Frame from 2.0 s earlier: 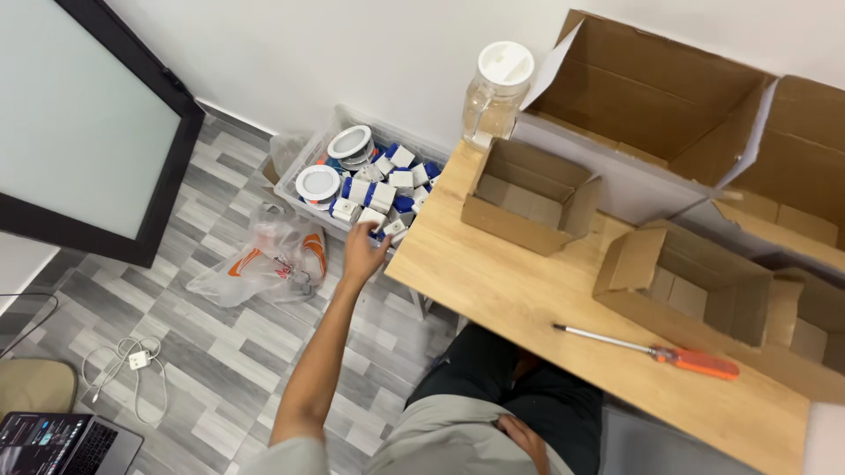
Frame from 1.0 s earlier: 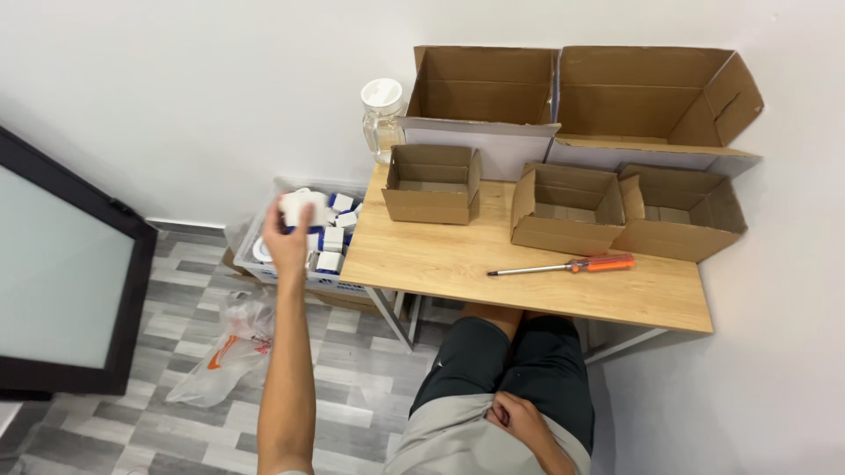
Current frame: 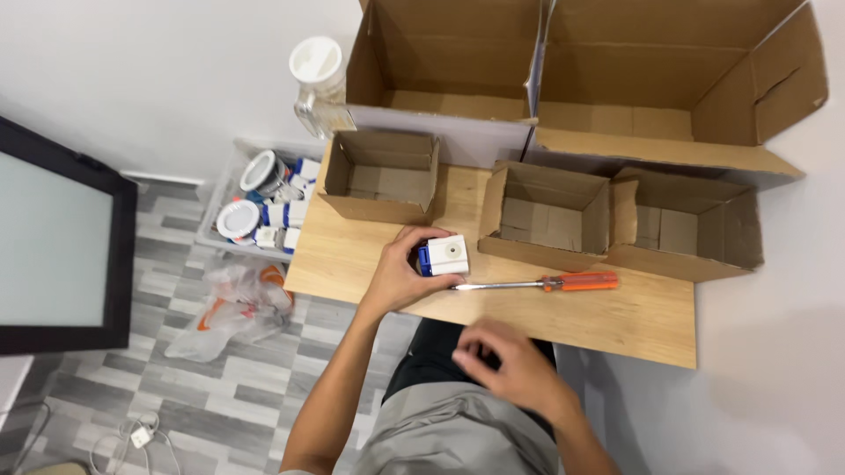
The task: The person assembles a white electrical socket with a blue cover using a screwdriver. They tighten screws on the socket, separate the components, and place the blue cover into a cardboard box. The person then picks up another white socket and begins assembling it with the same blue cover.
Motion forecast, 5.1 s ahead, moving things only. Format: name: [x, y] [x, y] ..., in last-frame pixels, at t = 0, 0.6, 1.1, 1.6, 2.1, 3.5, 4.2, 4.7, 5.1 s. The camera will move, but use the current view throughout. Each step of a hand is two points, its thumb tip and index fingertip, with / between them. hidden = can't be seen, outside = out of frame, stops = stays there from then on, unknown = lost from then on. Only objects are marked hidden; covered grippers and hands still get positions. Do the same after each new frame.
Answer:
white socket with blue cover: [442, 256] [443, 261] [440, 264] [442, 267] [444, 266] [443, 265] [444, 263] [446, 266] [478, 272]
left hand: [463, 287]/[451, 244] [459, 295]/[455, 246] [458, 296]/[454, 248] [459, 299]/[452, 246] [459, 298]/[453, 245] [461, 300]/[455, 246] [458, 300]/[454, 246] [462, 300]/[456, 244] [491, 310]/[490, 255]
right hand: [459, 360]/[465, 361] [453, 270]/[458, 259] [450, 278]/[446, 261] [458, 273]/[444, 260] [458, 279]/[443, 258] [461, 273]/[447, 268] [455, 280]/[444, 251] [474, 274]/[445, 274] [484, 283]/[479, 274]

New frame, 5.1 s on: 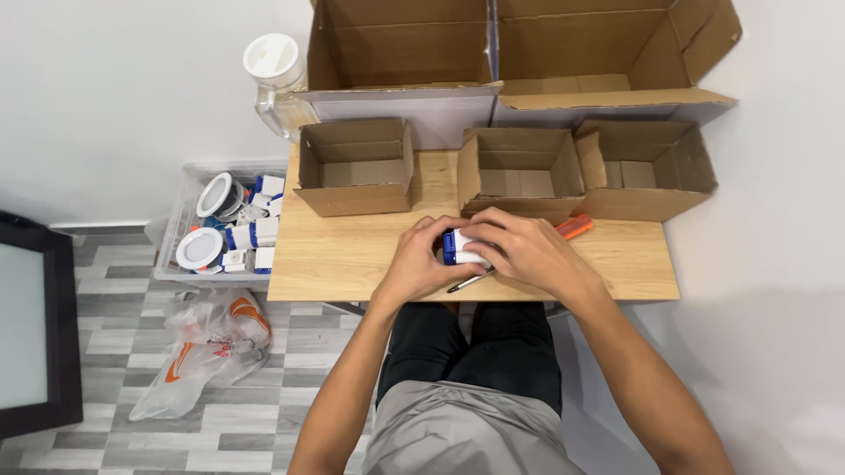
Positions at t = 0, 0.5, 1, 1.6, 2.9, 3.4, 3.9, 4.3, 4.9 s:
white socket with blue cover: [466, 247] [476, 246] [477, 245] [477, 245] [479, 258] [446, 255] [461, 241] [462, 230] [460, 238]
orange-handled screwdriver: [561, 232] [561, 232] [561, 232] [561, 232] [536, 257] [545, 291] [594, 274] [581, 257] [569, 255]
small round white plastic cap: hidden hidden [531, 174] [481, 182] stops
left hand: [486, 280]/[475, 228] [493, 280]/[485, 226] [489, 278]/[484, 229] [424, 222]/[404, 193] [467, 288]/[510, 252] [463, 294]/[459, 242] [482, 262]/[466, 233] [485, 250]/[472, 221] [481, 256]/[470, 228]
right hand: [475, 253]/[469, 245] [505, 230]/[495, 226] [528, 190]/[527, 172] [559, 206]/[560, 179] [557, 269]/[542, 249] [591, 315]/[582, 303] [667, 308]/[667, 300] [653, 280]/[651, 276] [644, 272]/[639, 277]

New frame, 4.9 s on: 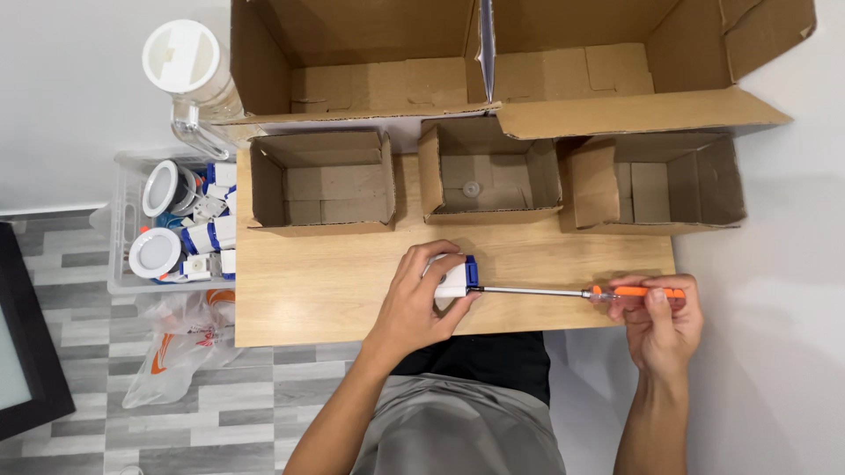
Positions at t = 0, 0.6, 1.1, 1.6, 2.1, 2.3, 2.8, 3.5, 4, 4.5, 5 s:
right hand: [659, 297]/[651, 299] [639, 288]/[641, 299] [633, 307]/[634, 282] [630, 300]/[624, 290] [619, 319]/[625, 276] [632, 286]/[622, 296] [616, 321]/[630, 283] [625, 319]/[641, 295] [632, 297]/[630, 280] [631, 298]/[617, 292] [630, 318]/[642, 288]

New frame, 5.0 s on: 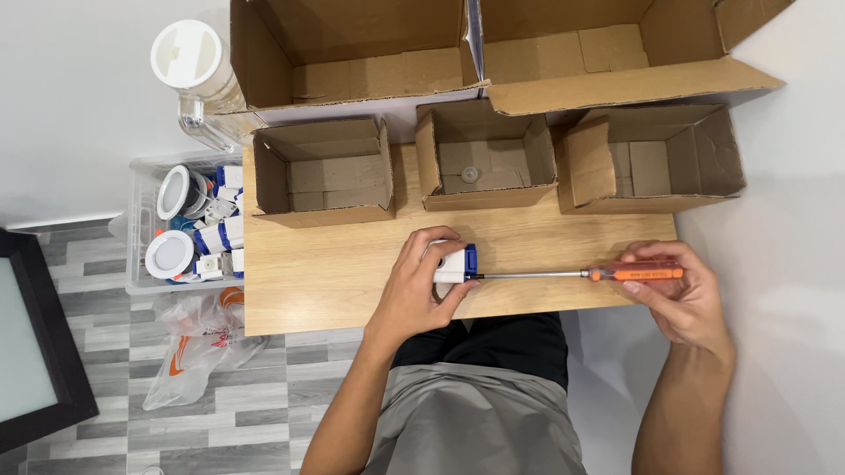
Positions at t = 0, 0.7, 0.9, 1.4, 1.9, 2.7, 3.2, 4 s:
orange-handled screwdriver: [580, 273] [581, 276] [580, 273] [581, 276] [579, 279] [581, 284] [583, 292] [590, 275]
left hand: [478, 286]/[465, 251] [480, 286]/[466, 253] [480, 286]/[466, 252] [479, 286]/[465, 251] [478, 285]/[465, 252] [479, 286]/[465, 251] [464, 286]/[461, 254] [384, 221]/[384, 214]
right hand: [633, 296]/[643, 264] [639, 295]/[644, 273] [627, 303]/[643, 265] [637, 288]/[639, 272] [638, 270]/[619, 282] [640, 297]/[632, 286] [645, 316]/[644, 303] [648, 303]/[646, 289]

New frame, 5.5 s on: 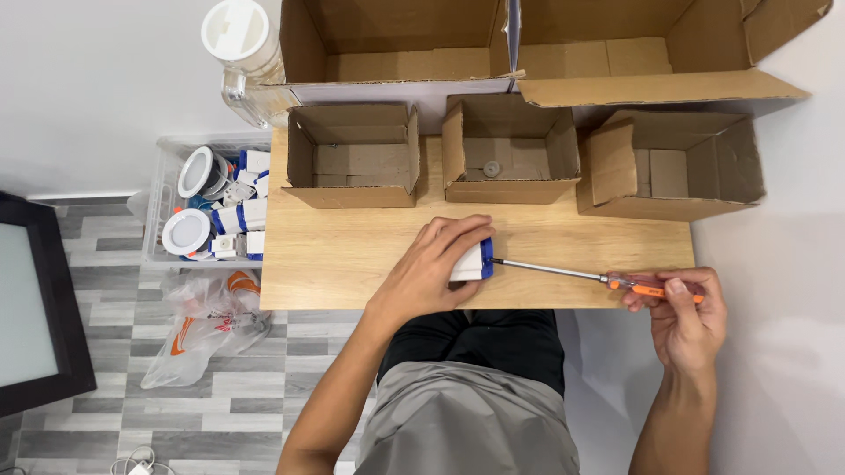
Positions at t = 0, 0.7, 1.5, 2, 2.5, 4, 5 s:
left hand: [481, 285]/[496, 238] [495, 285]/[492, 247] stops
right hand: [675, 287]/[668, 291] [665, 275]/[659, 289] [643, 304]/[647, 290] [644, 281]/[631, 289] [626, 305]/[643, 266] [636, 301]/[639, 286] [638, 306]/[644, 296]

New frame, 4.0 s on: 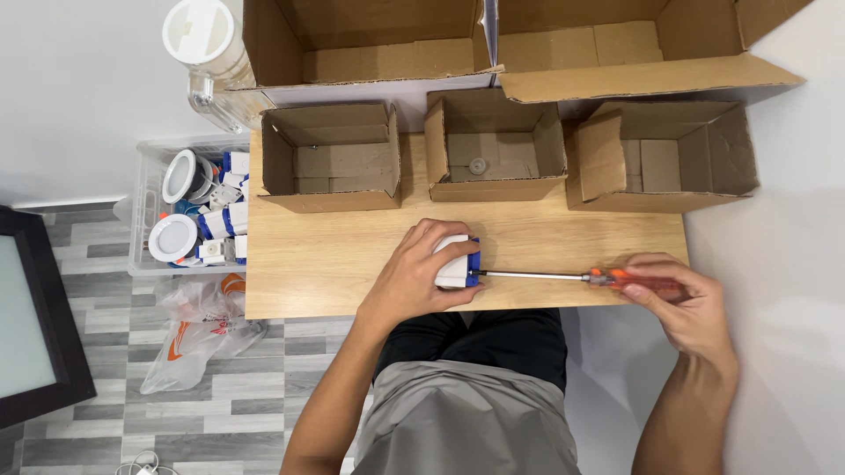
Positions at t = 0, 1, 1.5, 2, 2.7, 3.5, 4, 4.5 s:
right hand: [630, 297]/[632, 281] [632, 302]/[637, 292] [645, 272]/[617, 289] [634, 301]/[639, 295] [644, 292]/[634, 283] [641, 292]/[626, 288] [645, 285]/[620, 294] [640, 321]/[651, 318]

